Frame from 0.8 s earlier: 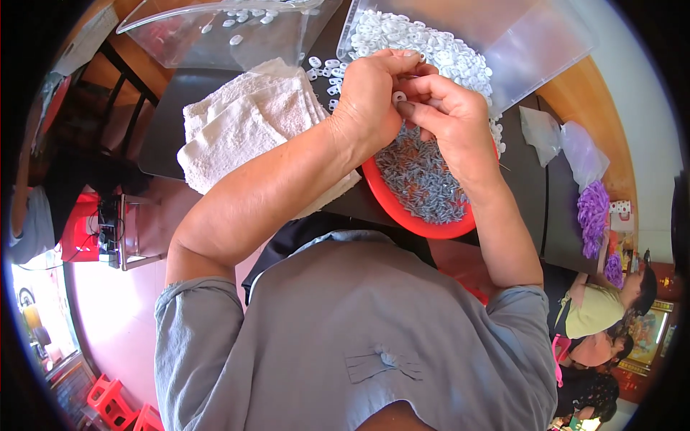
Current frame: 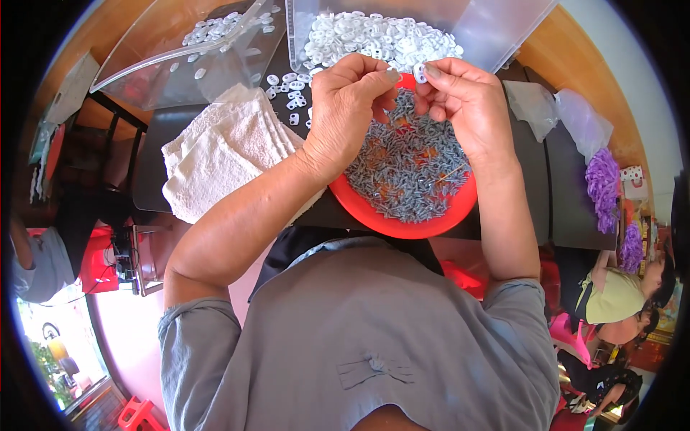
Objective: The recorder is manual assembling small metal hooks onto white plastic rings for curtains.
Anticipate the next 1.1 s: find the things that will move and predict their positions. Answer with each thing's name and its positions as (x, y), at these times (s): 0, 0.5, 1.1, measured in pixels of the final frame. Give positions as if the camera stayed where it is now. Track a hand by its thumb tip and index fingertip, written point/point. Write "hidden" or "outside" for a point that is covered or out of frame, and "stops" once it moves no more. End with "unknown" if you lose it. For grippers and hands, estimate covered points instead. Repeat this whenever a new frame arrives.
left hand: (391, 72)/(392, 80) (394, 76)/(394, 84) (407, 83)/(403, 89)

